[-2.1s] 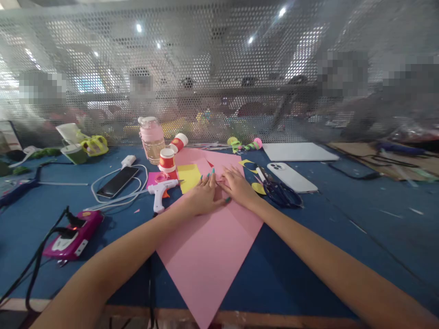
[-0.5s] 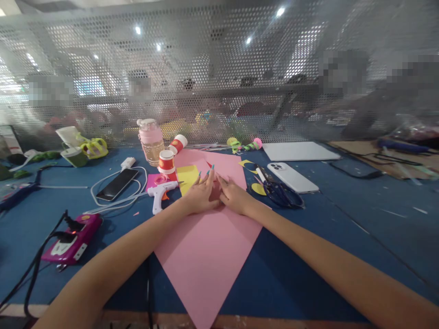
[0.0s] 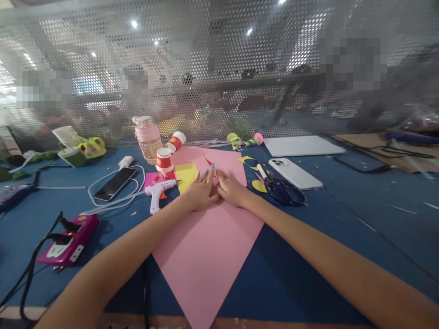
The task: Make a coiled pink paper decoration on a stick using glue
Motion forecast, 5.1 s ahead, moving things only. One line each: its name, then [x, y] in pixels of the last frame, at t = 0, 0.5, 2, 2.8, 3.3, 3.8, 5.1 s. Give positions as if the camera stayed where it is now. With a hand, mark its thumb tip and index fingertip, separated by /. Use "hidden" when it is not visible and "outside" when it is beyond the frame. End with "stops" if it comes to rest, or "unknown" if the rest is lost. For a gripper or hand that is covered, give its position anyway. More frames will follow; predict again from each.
large pink paper sheet: [206, 242] [206, 241] [206, 242] [206, 243] [206, 244] [206, 244] [208, 252]
left hand: [218, 195]/[215, 170] [216, 197]/[216, 172] [217, 200]/[217, 175] [216, 201]/[214, 178] [217, 203]/[217, 179] [217, 203]/[216, 179] [218, 202]/[214, 187]
right hand: [217, 185]/[213, 169] [219, 187]/[211, 170] [219, 189]/[214, 176] [220, 190]/[215, 176] [222, 194]/[212, 179] [223, 195]/[213, 185] [147, 203]/[156, 195]

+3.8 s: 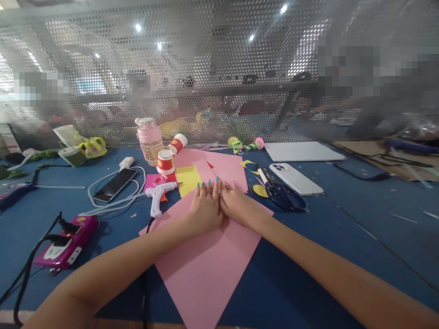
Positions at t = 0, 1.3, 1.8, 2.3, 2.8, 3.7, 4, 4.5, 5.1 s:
white hot glue gun: [158, 193] [152, 198] [146, 138] [340, 90] [250, 187] [237, 190] stops
left hand: [218, 207]/[218, 182] [219, 205]/[216, 190] [219, 208]/[216, 187] [221, 207]/[216, 185] [223, 206]/[212, 180] [224, 205]/[214, 177] [224, 205]/[212, 174] stops
right hand: [224, 199]/[214, 188] [147, 205]/[156, 197] [143, 149]/[147, 154] [324, 95]/[314, 91] [244, 186]/[241, 197] [226, 191]/[233, 205] [226, 191]/[234, 204] stops

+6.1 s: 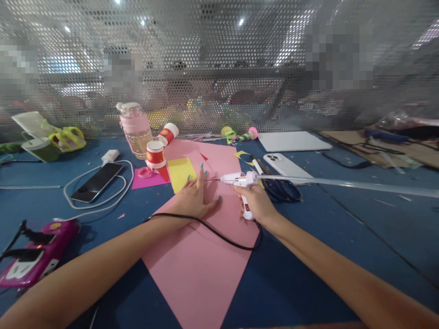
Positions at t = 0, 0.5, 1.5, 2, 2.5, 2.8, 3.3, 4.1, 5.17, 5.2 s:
white hot glue gun: [243, 184] [251, 182] [252, 167] [110, 184] [122, 184] stops
left hand: [221, 199]/[206, 165] [221, 199]/[205, 166] [219, 200]/[207, 171] [217, 198]/[208, 174] stops
right hand: [231, 187]/[242, 198] [239, 186]/[247, 195] [235, 186]/[235, 179] [121, 182]/[126, 175] [209, 175]/[202, 164] [226, 190]/[217, 172] [226, 192]/[214, 175] [218, 195]/[209, 175] stops

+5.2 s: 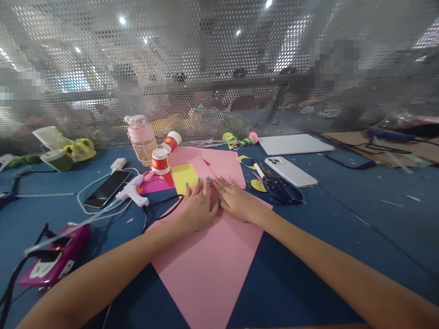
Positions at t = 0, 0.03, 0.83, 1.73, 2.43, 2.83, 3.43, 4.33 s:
large pink paper sheet: [206, 251] [207, 251] [206, 247] [205, 245] [207, 245] [207, 246] [206, 248] [211, 234]
left hand: [217, 202]/[209, 180] [217, 202]/[210, 180] [216, 202]/[210, 180] [213, 196]/[197, 172] [216, 201]/[208, 178] [216, 200]/[201, 176] [212, 199]/[206, 178] [207, 175]/[195, 185]
right hand: [220, 198]/[212, 181] [220, 198]/[212, 181] [220, 196]/[210, 180] [221, 197]/[211, 180] [231, 191]/[224, 161] [227, 194]/[216, 169] [229, 195]/[215, 174] [233, 176]/[238, 166]

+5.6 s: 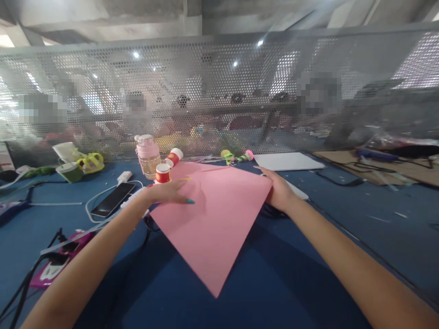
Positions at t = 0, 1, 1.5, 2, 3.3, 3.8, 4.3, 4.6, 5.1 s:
large pink paper sheet: [211, 218] [221, 171] [206, 186] [197, 175] [194, 161] [197, 162] [199, 162] [203, 163] [205, 164]
blue-handled scissors: [273, 211] [273, 211] [273, 211] [269, 196] [245, 191] [245, 201] [249, 200] stops
left hand: [192, 197]/[192, 182] [216, 192]/[221, 191] [202, 189]/[182, 169] [197, 188]/[192, 174] [190, 170]/[177, 151] [193, 173]/[180, 152] [197, 175]/[181, 153] [200, 177]/[185, 155] [202, 179]/[186, 157]
right hand: [255, 171]/[246, 176] [229, 187]/[230, 184] [221, 195]/[227, 192] [265, 196]/[281, 190] [241, 191]/[239, 194] [233, 193]/[235, 199] [235, 188]/[241, 199] stops

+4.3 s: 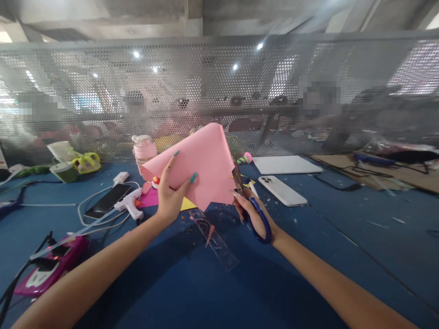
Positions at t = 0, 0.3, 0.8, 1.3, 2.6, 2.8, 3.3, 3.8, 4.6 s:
large pink paper sheet: [198, 164] [201, 165] [203, 166] [205, 168] [207, 172] stops
left hand: [194, 178]/[178, 154] [198, 180]/[183, 156] [200, 182]/[184, 158] [203, 184]/[186, 160] [205, 188]/[189, 164] stops

